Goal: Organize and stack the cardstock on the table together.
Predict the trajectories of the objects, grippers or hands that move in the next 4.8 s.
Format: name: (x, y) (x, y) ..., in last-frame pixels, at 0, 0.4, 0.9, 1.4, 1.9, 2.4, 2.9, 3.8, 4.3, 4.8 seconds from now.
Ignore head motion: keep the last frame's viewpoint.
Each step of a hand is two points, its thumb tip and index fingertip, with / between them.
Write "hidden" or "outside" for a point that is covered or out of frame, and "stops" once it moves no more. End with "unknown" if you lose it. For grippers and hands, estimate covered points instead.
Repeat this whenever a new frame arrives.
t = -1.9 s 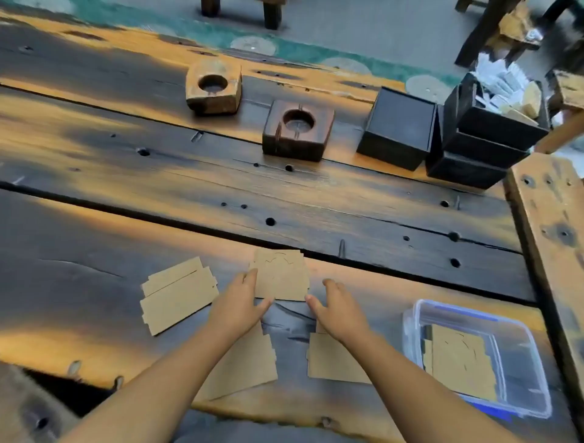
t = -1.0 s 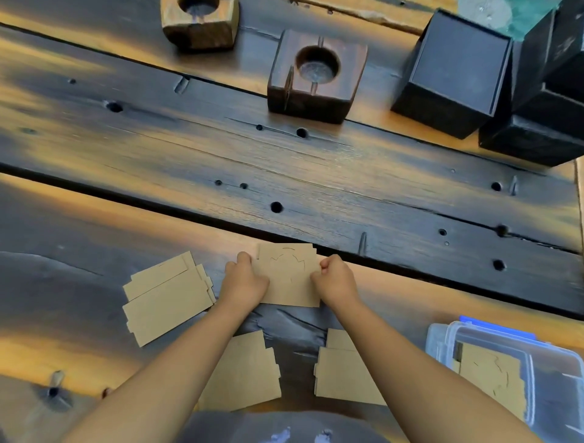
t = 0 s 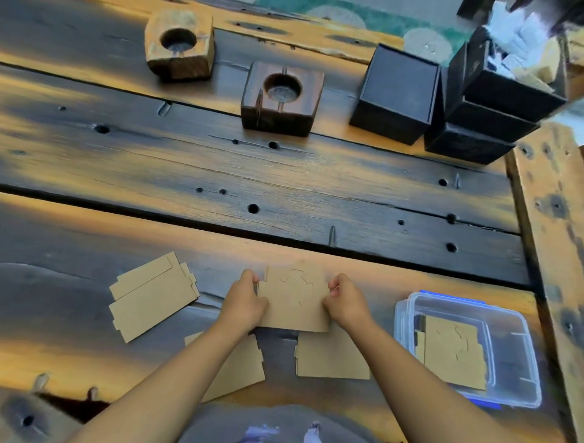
brown die-cut cardstock: (295, 298) (325, 344) (337, 353) (339, 347) (337, 350) (331, 357) (278, 362) (222, 364) (222, 363) (225, 367)
left hand: (259, 298)/(260, 285) (284, 344)/(286, 336) (296, 354)/(301, 345) (296, 350)/(303, 339) (301, 351)/(297, 338) (293, 363)/(288, 354) (244, 376)/(236, 367) (191, 378)/(183, 370) (191, 376)/(176, 366) (194, 384)/(187, 379)
right hand: (331, 299)/(328, 290) (366, 340)/(360, 336) (371, 353)/(367, 346) (370, 349)/(366, 340) (367, 352)/(367, 344) (369, 354)/(363, 344) (320, 352)/(314, 344) (266, 349)/(260, 345) (260, 350)/(259, 345) (260, 356)/(260, 356)

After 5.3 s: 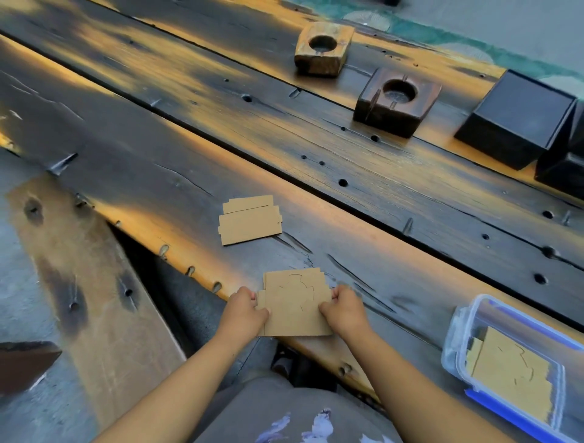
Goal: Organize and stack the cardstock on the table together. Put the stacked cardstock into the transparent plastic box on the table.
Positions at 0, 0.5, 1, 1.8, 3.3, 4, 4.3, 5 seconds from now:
brown die-cut cardstock: (295, 302) (283, 302) (250, 244) (251, 217) (295, 240) (444, 375) (494, 419) (529, 370)
left hand: (267, 309)/(257, 302) (256, 306)/(243, 300) (227, 248)/(215, 245) (230, 219)/(220, 218) (276, 239)/(267, 229) (418, 359)/(407, 338) (474, 397)/(462, 372) (508, 353)/(492, 329)
right hand: (326, 306)/(331, 302) (316, 302)/(322, 300) (278, 242)/(284, 239) (275, 217)/(278, 212) (309, 249)/(325, 250) (470, 403)/(489, 397) outside (563, 398)/(577, 393)

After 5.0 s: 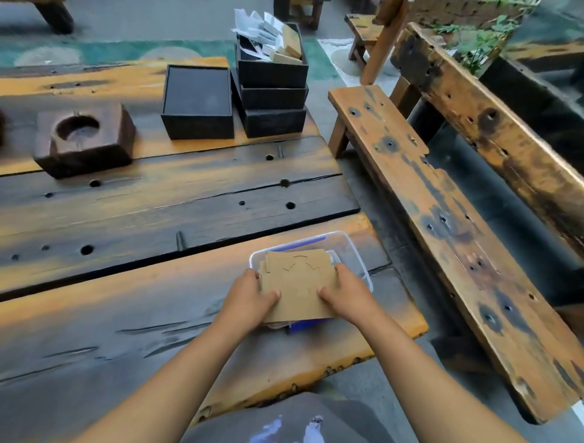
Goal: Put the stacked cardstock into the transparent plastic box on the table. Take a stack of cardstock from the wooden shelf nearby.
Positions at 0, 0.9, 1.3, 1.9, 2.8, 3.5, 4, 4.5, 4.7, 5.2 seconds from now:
brown die-cut cardstock: (297, 286) (312, 279) (310, 281) (311, 287) (332, 280) hidden hidden hidden hidden hidden
left hand: (277, 289)/(263, 280) (295, 284)/(285, 289) (293, 287)/(283, 286) (296, 293)/(286, 294) (334, 282)/(327, 272) outside unknown
right hand: (320, 286)/(328, 272) (332, 272)/(330, 264) (334, 277)/(333, 271) (334, 281)/(332, 275) (359, 285)/(363, 280) outside unknown

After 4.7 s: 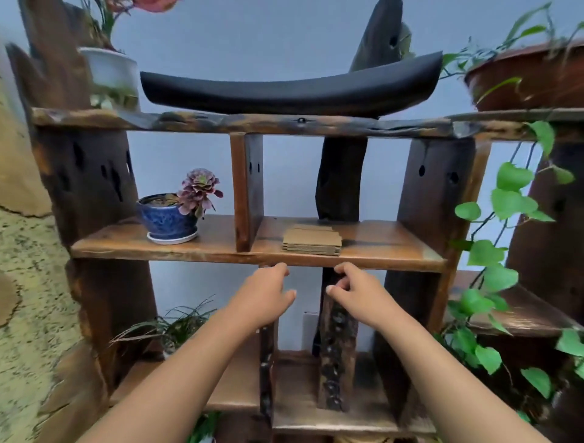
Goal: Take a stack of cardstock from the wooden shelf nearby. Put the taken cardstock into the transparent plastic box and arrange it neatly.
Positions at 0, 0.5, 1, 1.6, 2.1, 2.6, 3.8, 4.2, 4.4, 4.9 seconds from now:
thick stack of brown cardstock: (312, 239) (312, 239) (313, 242) (315, 245) (316, 243) (317, 247) outside hidden hidden hidden
left hand: (296, 287)/(288, 268) (296, 233)/(291, 221) (305, 230)/(293, 226) (297, 239)/(285, 243) (300, 241)/(291, 240) (303, 244)/(291, 244) outside unknown
right hand: (326, 285)/(332, 268) (326, 231)/(334, 221) (335, 232)/(347, 236) (326, 240)/(339, 241) (326, 238)/(339, 239) (328, 244)/(346, 244) outside unknown

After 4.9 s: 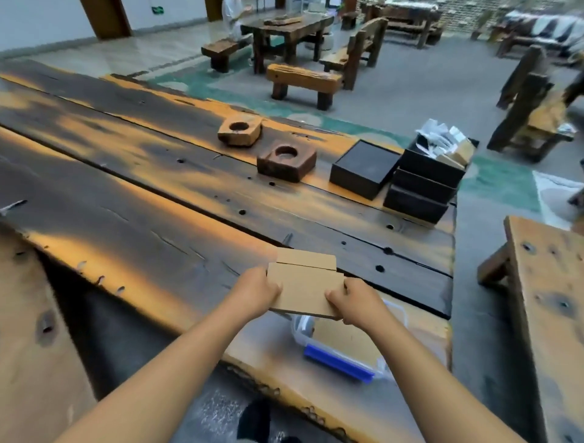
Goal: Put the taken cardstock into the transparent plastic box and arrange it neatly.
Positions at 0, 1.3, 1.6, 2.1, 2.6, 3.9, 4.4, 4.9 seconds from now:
thick stack of brown cardstock: (306, 284) (347, 319) (346, 324) (347, 329) (350, 327) (349, 334) stops
left hand: (277, 281)/(272, 281) (322, 309)/(317, 312) (323, 313)/(318, 314) (329, 324)/(319, 321) (347, 313)/(340, 307) (344, 329)/(338, 312) (346, 331)/(339, 311) (343, 336)/(336, 320)
right hand: (329, 290)/(337, 300) (368, 329)/(373, 333) (366, 336)/(375, 339) (370, 340)/(382, 337) (362, 320)/(366, 326) (357, 323)/(364, 328) stops

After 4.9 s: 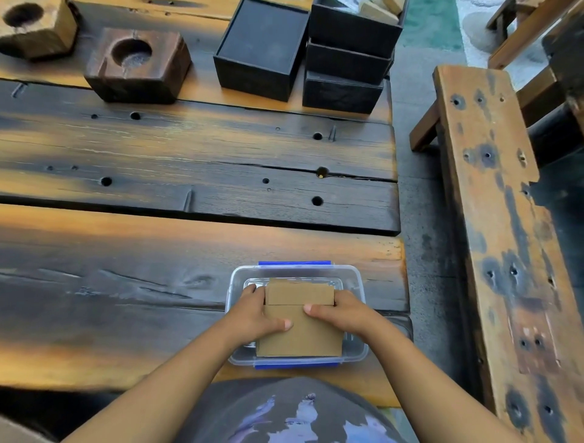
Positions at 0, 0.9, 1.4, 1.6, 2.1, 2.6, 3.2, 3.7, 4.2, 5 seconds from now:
thick stack of brown cardstock: (299, 320) (298, 327) (294, 330) (296, 322) (303, 284) (301, 288) (300, 289) (300, 291) (301, 282) (301, 279)
transparent plastic box with blue clips: (297, 314) (297, 314) (297, 314) (297, 316) (303, 281) stops
left hand: (292, 323)/(280, 296) (289, 332)/(273, 306) (281, 335)/(270, 313) (284, 329)/(272, 302) (294, 292)/(280, 275) (293, 294)/(275, 280) (282, 290)/(264, 269) (283, 288)/(258, 258) (287, 282)/(269, 262) (283, 285)/(264, 263)
right hand: (303, 305)/(309, 298) (304, 321)/(314, 295) (307, 331)/(317, 304) (308, 324)/(319, 296) (314, 285)/(320, 276) (311, 284)/(323, 279) (314, 288)/(328, 282) (314, 291)/(330, 271) (316, 282)/(327, 274) (315, 282)/(328, 276)

